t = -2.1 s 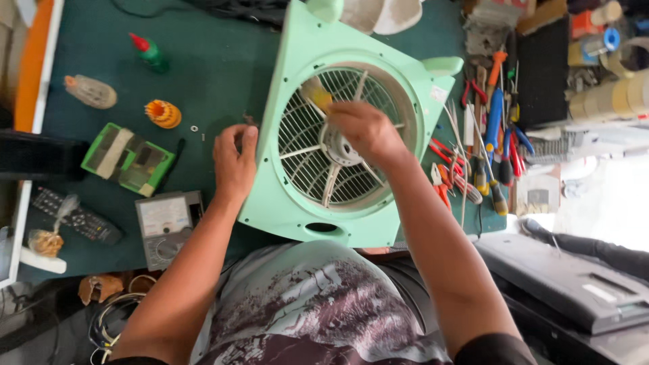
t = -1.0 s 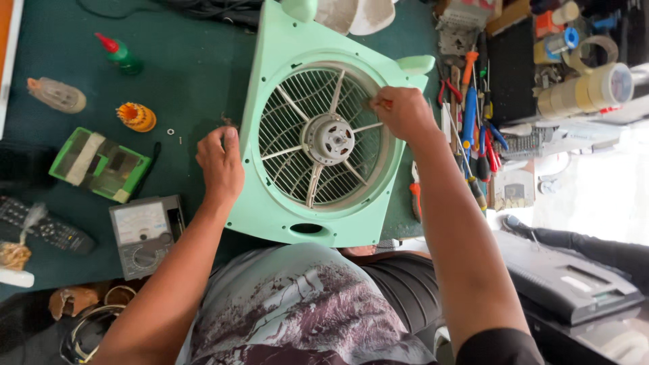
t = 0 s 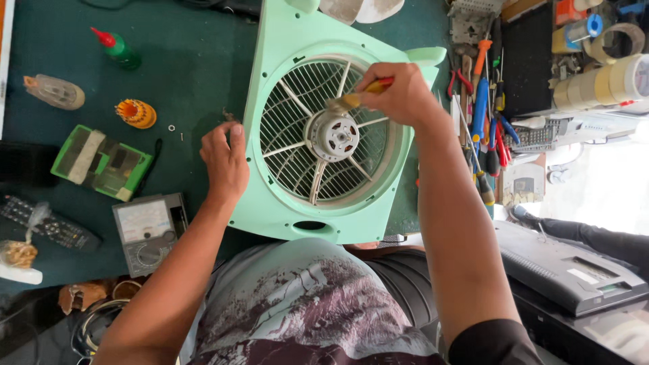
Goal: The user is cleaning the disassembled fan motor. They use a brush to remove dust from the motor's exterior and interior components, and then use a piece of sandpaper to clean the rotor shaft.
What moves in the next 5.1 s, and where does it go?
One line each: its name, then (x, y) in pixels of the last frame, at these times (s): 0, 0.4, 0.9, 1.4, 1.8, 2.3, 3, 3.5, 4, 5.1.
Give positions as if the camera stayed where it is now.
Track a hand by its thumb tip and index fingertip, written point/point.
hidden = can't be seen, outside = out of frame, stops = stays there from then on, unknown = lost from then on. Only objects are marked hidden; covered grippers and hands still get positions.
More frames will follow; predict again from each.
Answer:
small paintbrush with yellow and red handle: (357, 97) (365, 100) (371, 103) (381, 84) (394, 108) (399, 110) (391, 166) (374, 177) (355, 177) (356, 185)
left hand: (238, 128)/(236, 125) (240, 129)/(238, 126) (241, 130)/(239, 127) (242, 129)/(240, 126) (239, 126)/(238, 125) (242, 129)/(241, 130) (244, 128)/(241, 130) (242, 131)/(241, 136) stops
right hand: (356, 104)/(357, 91) (366, 105)/(368, 94) (372, 109)/(372, 101) (392, 97)/(386, 93) (396, 116)/(396, 111) (397, 112)/(401, 105) (397, 159)/(397, 160) (370, 182)/(373, 176) (356, 185)/(357, 177) (363, 200)/(363, 200)

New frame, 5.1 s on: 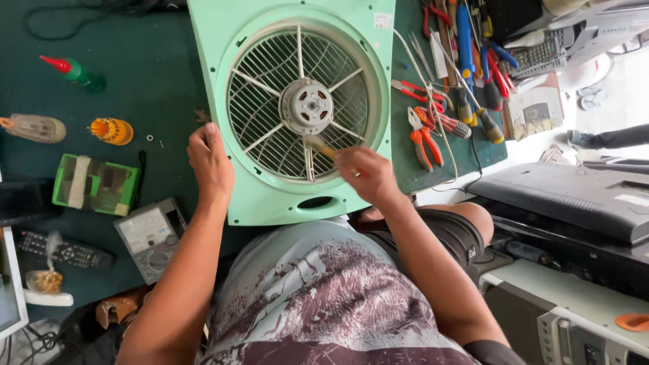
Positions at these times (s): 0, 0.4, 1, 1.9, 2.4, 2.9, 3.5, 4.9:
small paintbrush with yellow and red handle: (329, 151) (341, 150) (289, 114) (260, 111) (248, 128) (261, 91) (271, 153) (359, 125)
right hand: (339, 165)/(339, 165) (343, 154)/(344, 150) (291, 121)/(291, 119) (259, 113)/(260, 105) (246, 130)/(243, 122) (262, 101)/(264, 91) (264, 156)/(267, 145) (359, 124)/(366, 124)

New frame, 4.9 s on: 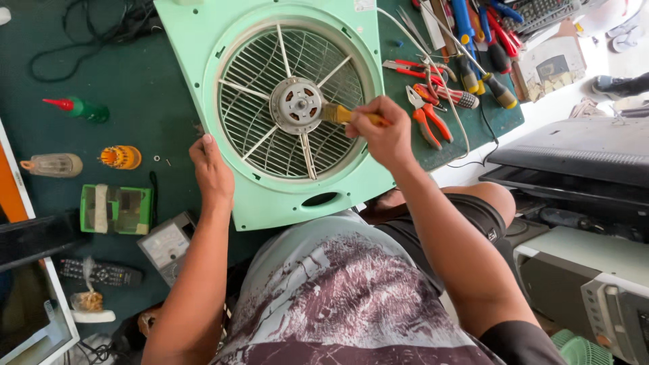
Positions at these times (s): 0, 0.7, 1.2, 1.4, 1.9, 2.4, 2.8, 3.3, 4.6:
small paintbrush with yellow and red handle: (350, 116) (308, 68) (286, 101) (308, 137) (312, 151) (295, 137) (338, 152) (361, 157) (338, 119)
left hand: (208, 138)/(212, 143) (206, 141)/(210, 139) (213, 140)/(217, 144) (213, 140)/(216, 143) (213, 139)/(216, 140) (212, 139)/(214, 140) (272, 140)/(265, 128) (283, 132)/(275, 132) (215, 114)/(222, 111)
right hand: (350, 115)/(357, 114) (301, 67)/(301, 65) (274, 106)/(277, 101) (297, 144)/(303, 139) (307, 165)/(308, 161) (290, 157)/(296, 159) (335, 159)/(338, 151) (380, 159)/(382, 161) (358, 129)/(359, 130)

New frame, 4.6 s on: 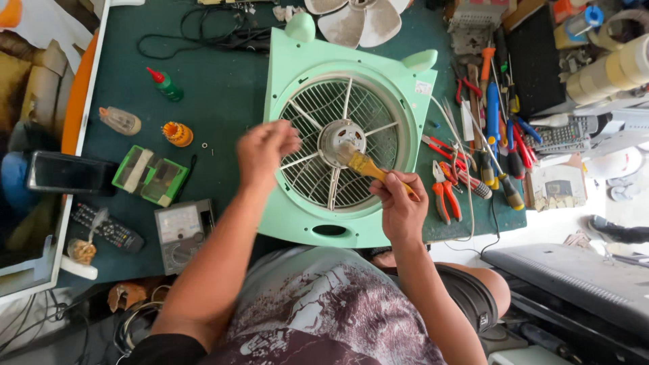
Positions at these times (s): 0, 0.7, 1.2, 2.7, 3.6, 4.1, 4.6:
small paintbrush with yellow and red handle: (369, 167) (348, 146) (316, 147) (457, 169) (424, 169) stops
long screwdriver with yellow and black handle: (505, 181) (505, 181) (505, 181) (505, 181) (502, 181) (581, 192) (503, 220)
left hand: (282, 124)/(287, 124) (269, 125)/(266, 119) (274, 119)/(281, 123) (241, 121)/(241, 126) (233, 185)/(239, 202) (254, 194)/(256, 196) (254, 193)/(254, 190)
right hand: (391, 177)/(392, 178) (373, 153)/(373, 155) (317, 164)/(326, 156) (459, 194)/(459, 190) (500, 197)/(514, 181) (605, 212)/(592, 222) (621, 260)/(554, 219)

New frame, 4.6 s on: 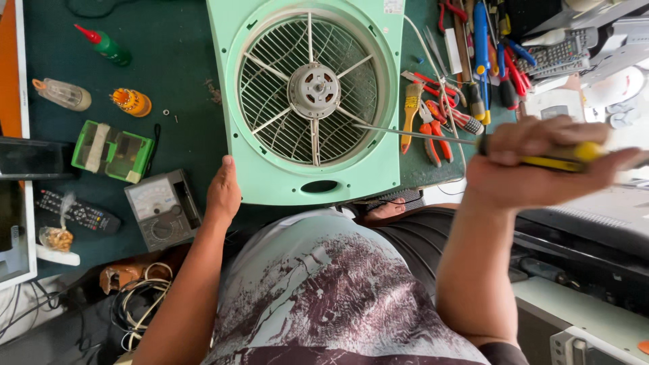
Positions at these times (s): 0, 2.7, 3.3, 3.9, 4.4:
long screwdriver with yellow and black handle: (492, 145) (417, 59) (441, 32) (437, 34) (436, 40)
left hand: (228, 160)/(231, 158) (218, 165)/(219, 165) (302, 81)/(323, 62) (377, 88)/(387, 76) (385, 86)/(383, 76)
right hand: (629, 170)/(551, 136) (447, 59)/(433, 47) (502, 23)/(487, 11) outside outside

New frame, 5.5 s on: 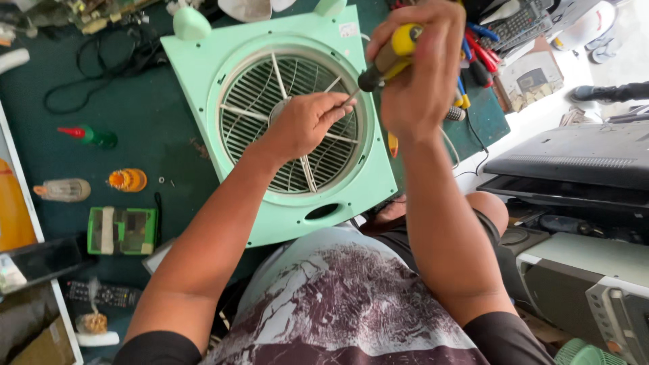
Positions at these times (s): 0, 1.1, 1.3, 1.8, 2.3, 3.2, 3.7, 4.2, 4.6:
long screwdriver with yellow and black handle: (371, 79) (384, 83) (376, 85) (376, 77) (380, 92) (487, 109) (369, 111) (324, 113) (323, 113)
small motor screw: hidden hidden hidden hidden hidden (182, 133) (177, 167) (173, 194) (173, 194)
left hand: (347, 112)/(353, 103) (346, 112)/(359, 97) (346, 112)/(359, 97) (346, 112)/(359, 91) (360, 121)/(343, 111) (189, 137)/(187, 128) (196, 185)/(185, 178) (273, 141)/(283, 130) (274, 141)/(288, 129)
right hand: (437, 25)/(404, 24) (460, 34)/(438, 30) (449, 13)/(397, 38) (453, 17)/(396, 28) (348, 103)/(354, 84) (423, 103)/(438, 99) (323, 118)/(329, 113) (292, 126)/(291, 117) (293, 127)/(290, 118)

